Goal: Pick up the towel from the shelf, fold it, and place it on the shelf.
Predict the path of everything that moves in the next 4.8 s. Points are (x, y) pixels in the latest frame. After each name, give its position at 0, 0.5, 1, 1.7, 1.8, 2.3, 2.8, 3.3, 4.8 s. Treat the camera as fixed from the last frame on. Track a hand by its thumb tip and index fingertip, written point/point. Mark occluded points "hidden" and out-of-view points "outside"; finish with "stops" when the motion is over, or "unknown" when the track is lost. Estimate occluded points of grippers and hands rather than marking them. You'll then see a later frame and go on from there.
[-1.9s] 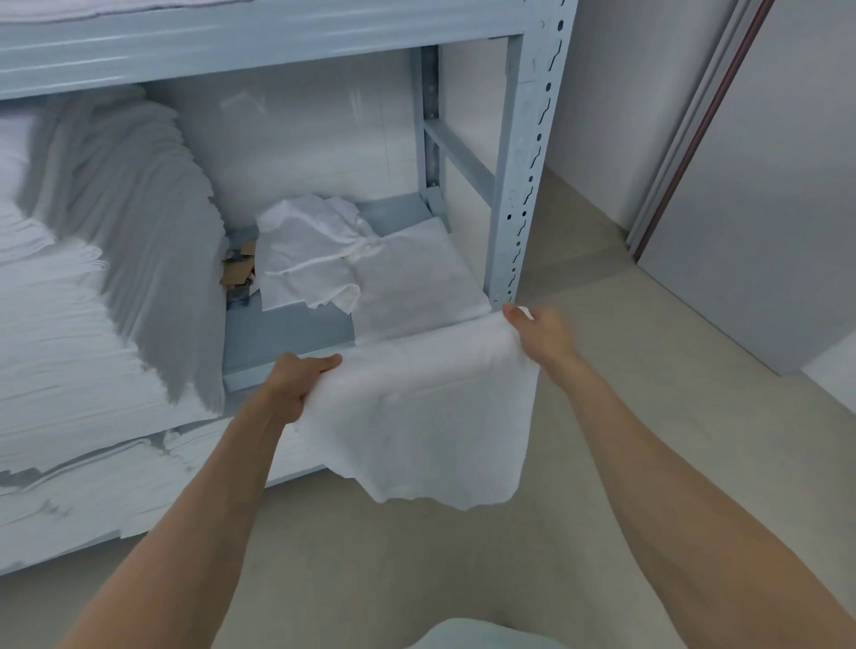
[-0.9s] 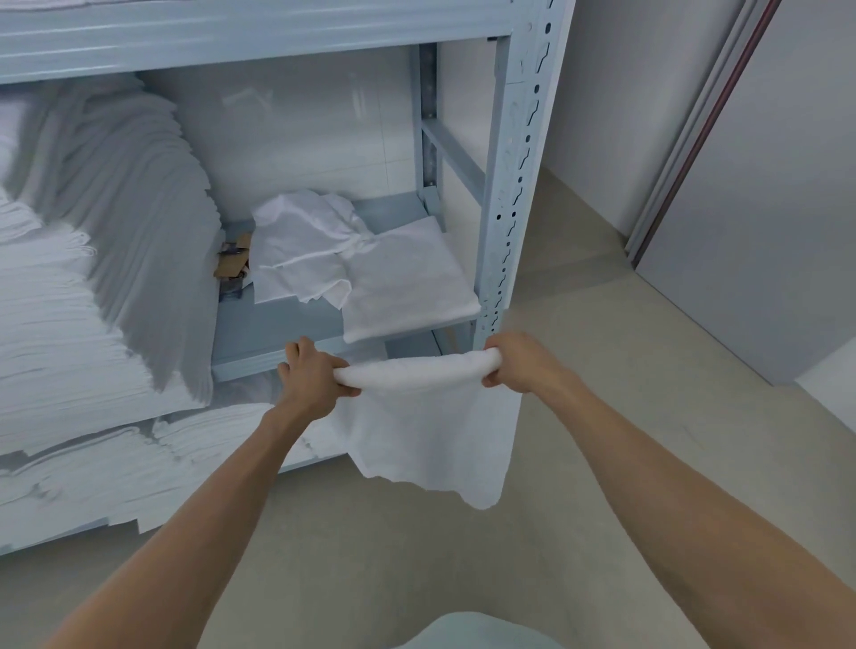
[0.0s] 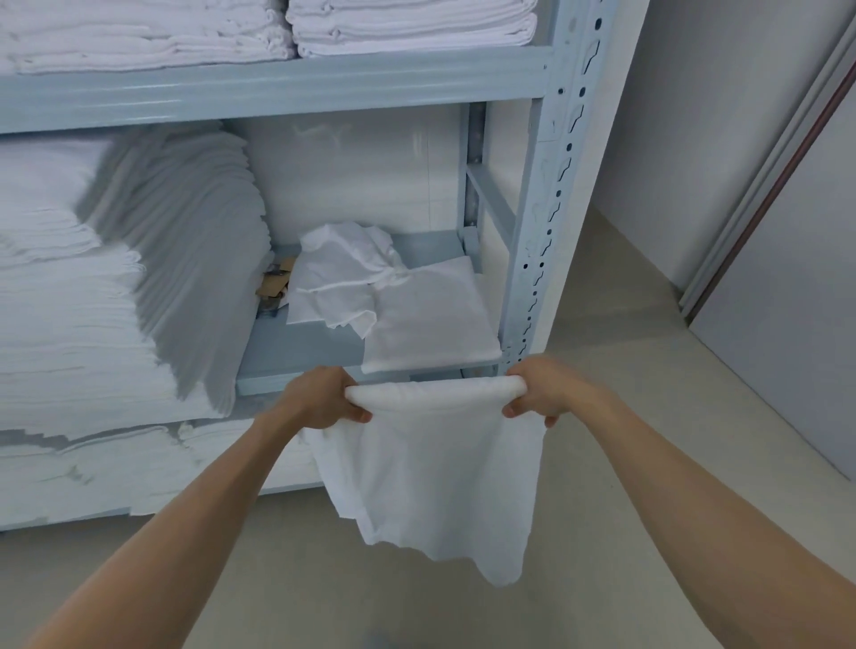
white towel: (435, 466) (400, 257) (421, 311) stops
left hand: (372, 418)/(358, 408) (324, 193)/(319, 192) (371, 348)/(387, 321) (370, 354)/(386, 334) (369, 354)/(385, 335) (416, 324)/(411, 307) (413, 279)/(407, 265) (426, 294)/(424, 278) (380, 315)/(367, 297)
right hand: (504, 415)/(512, 404) (464, 187)/(468, 181) (491, 346)/(479, 317) (478, 333)/(490, 336) (480, 335)/(495, 339) (442, 324)/(448, 307) (439, 283)/(452, 270) (461, 268)/(477, 275) (444, 298)/(450, 280)

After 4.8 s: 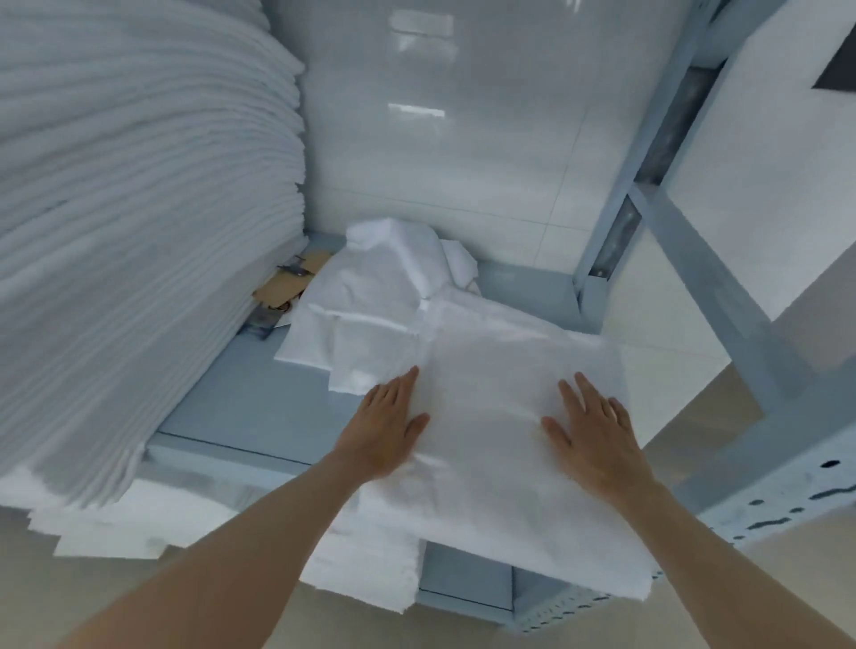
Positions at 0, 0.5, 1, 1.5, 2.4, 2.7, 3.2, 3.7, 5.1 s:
white towel: (374, 301) (374, 301) (374, 301) (365, 291) (331, 242) (356, 232) (428, 253) (391, 339) hidden
left hand: (423, 409)/(410, 365) (268, 370)/(256, 347) (309, 367)/(298, 351) (306, 358)/(302, 358) (335, 325)/(334, 327) (318, 305)/(326, 314) (264, 268)/(307, 303) (243, 283)/(303, 250) unknown
right hand: (549, 415)/(566, 379) (371, 394)/(382, 346) (328, 385)/(351, 321) (363, 318)/(389, 287) (360, 119)/(361, 126) (419, 121)/(418, 133) (517, 179)/(501, 178) (556, 155)/(537, 92) outside

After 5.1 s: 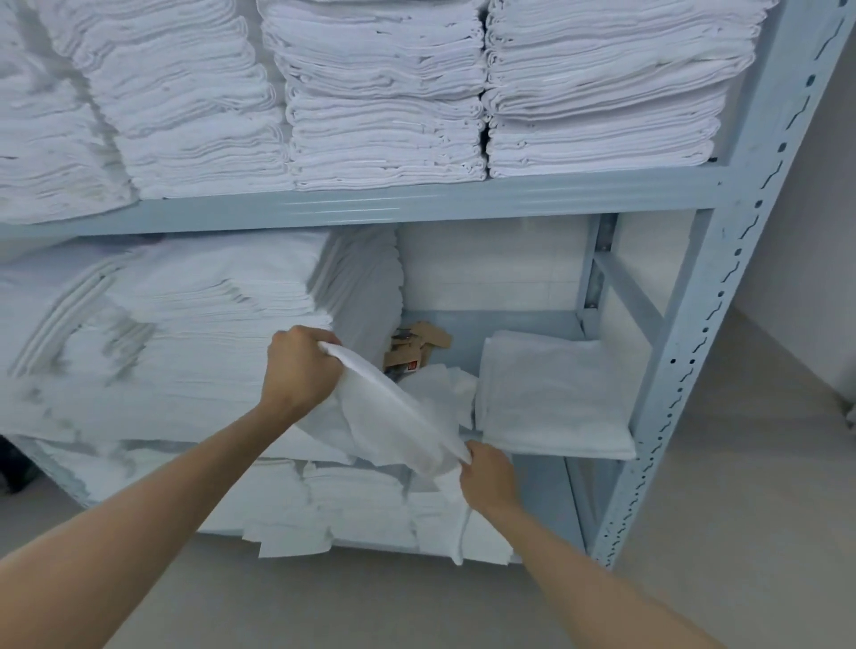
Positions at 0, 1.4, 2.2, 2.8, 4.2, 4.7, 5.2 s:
white towel: (405, 422) (425, 580) (564, 555) (613, 615) (645, 644) (634, 639) (613, 623)
left hand: (319, 358)/(346, 359) (225, 405)/(223, 427) (356, 418)/(360, 436) (473, 428)/(477, 444) (622, 475)/(591, 509) (612, 562)/(596, 527) (604, 520)/(607, 522)
right hand: (472, 467)/(459, 474) (536, 396)/(556, 402) (679, 394)/(723, 442) (754, 448)/(749, 451) (651, 495)/(625, 491) (647, 512)/(616, 532) (689, 546)/(693, 530)

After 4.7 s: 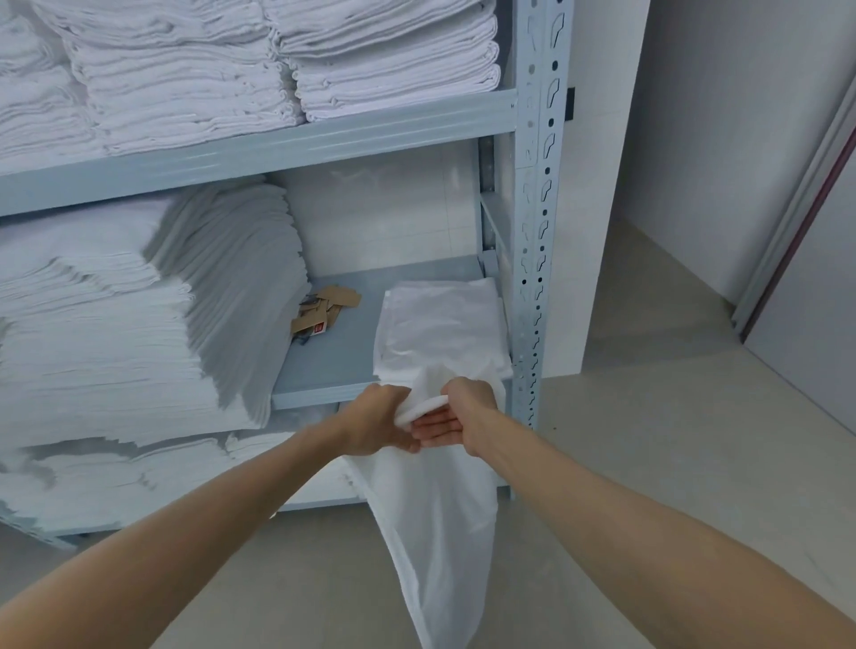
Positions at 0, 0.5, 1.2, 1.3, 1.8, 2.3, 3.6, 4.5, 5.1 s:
white towel: (435, 502) (429, 496) (372, 523) (365, 530) (324, 528) (308, 533) (253, 469) (199, 462) (223, 570)
left hand: (421, 447)/(412, 423) (409, 414)/(413, 415) (311, 475)/(335, 449) (307, 476)/(327, 452) (277, 466)/(294, 449) (257, 486)/(272, 466) (255, 551)/(250, 535) (173, 436)/(191, 436) (169, 452)/(180, 462)
right hand: (450, 402)/(423, 423) (500, 426)/(511, 415) (487, 485)/(482, 495) (478, 463)/(480, 475) (445, 490)/(449, 490) (452, 458)/(436, 439) (178, 401)/(206, 406) (331, 428)/(357, 416) (320, 532)/(309, 558)

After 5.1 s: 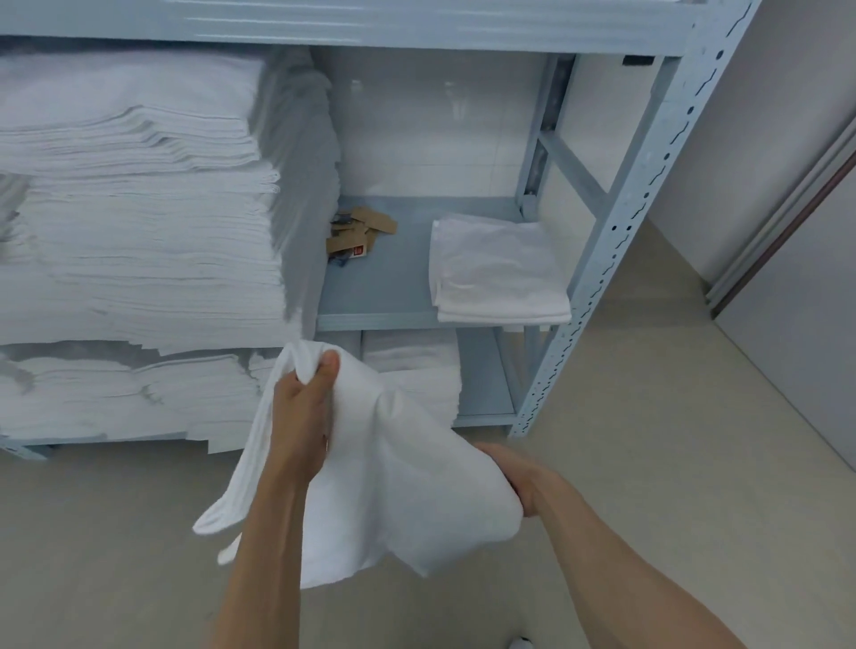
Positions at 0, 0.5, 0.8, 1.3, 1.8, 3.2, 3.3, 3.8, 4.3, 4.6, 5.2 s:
white towel: (381, 475) (399, 427) (405, 447) (420, 447) (447, 463) (529, 132) (513, 190) (500, 262) (502, 259) (500, 264) (500, 267)
left hand: (334, 352)/(350, 364) (316, 337)/(309, 352) (309, 357)/(306, 364) (364, 383)/(353, 366) (385, 407)/(374, 388) (451, 169)/(465, 154) (448, 244)/(470, 230) (455, 293)/(439, 281) (445, 273)/(448, 264) (446, 287)/(450, 279) (489, 257)/(482, 247)
right hand: (452, 446)/(438, 470) (519, 326)/(494, 342) (494, 373)/(500, 390) (494, 407)/(504, 364) (517, 421)/(528, 413) (619, 175)/(604, 142) (598, 255)/(578, 232) (566, 291)/(576, 285) (573, 296)/(568, 297) (569, 300)/(566, 301) (522, 248)/(527, 240)

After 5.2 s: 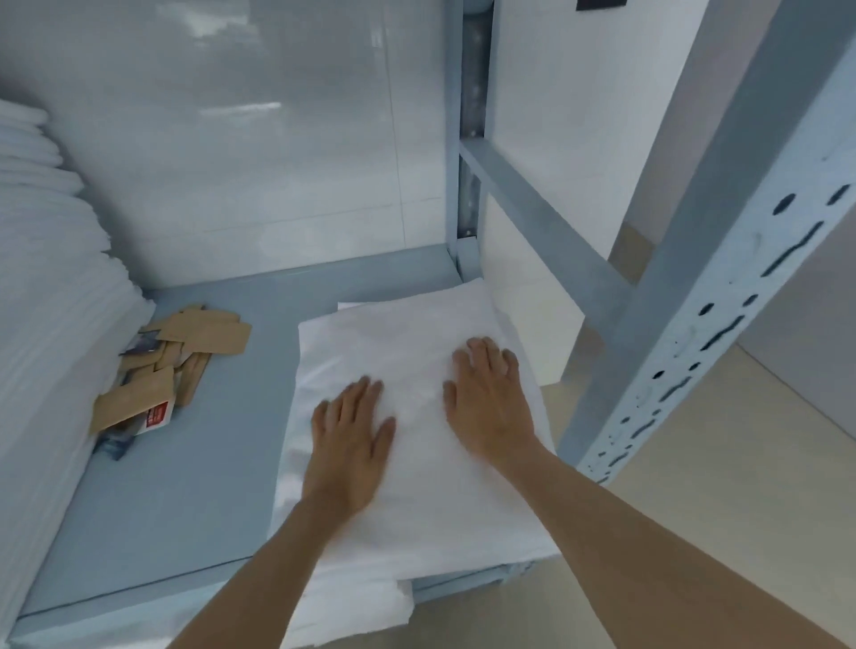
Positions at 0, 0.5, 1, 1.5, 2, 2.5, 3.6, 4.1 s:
left hand: (387, 416)/(377, 385) (376, 314)/(368, 294) (391, 315)/(389, 300) (399, 341)/(390, 315) (352, 422)/(333, 391) (194, 452)/(280, 483) unknown
right hand: (453, 380)/(463, 354) (470, 298)/(489, 303) (494, 300)/(506, 279) (445, 324)/(463, 300) (466, 387)/(486, 350) (502, 373)/(479, 384) unknown

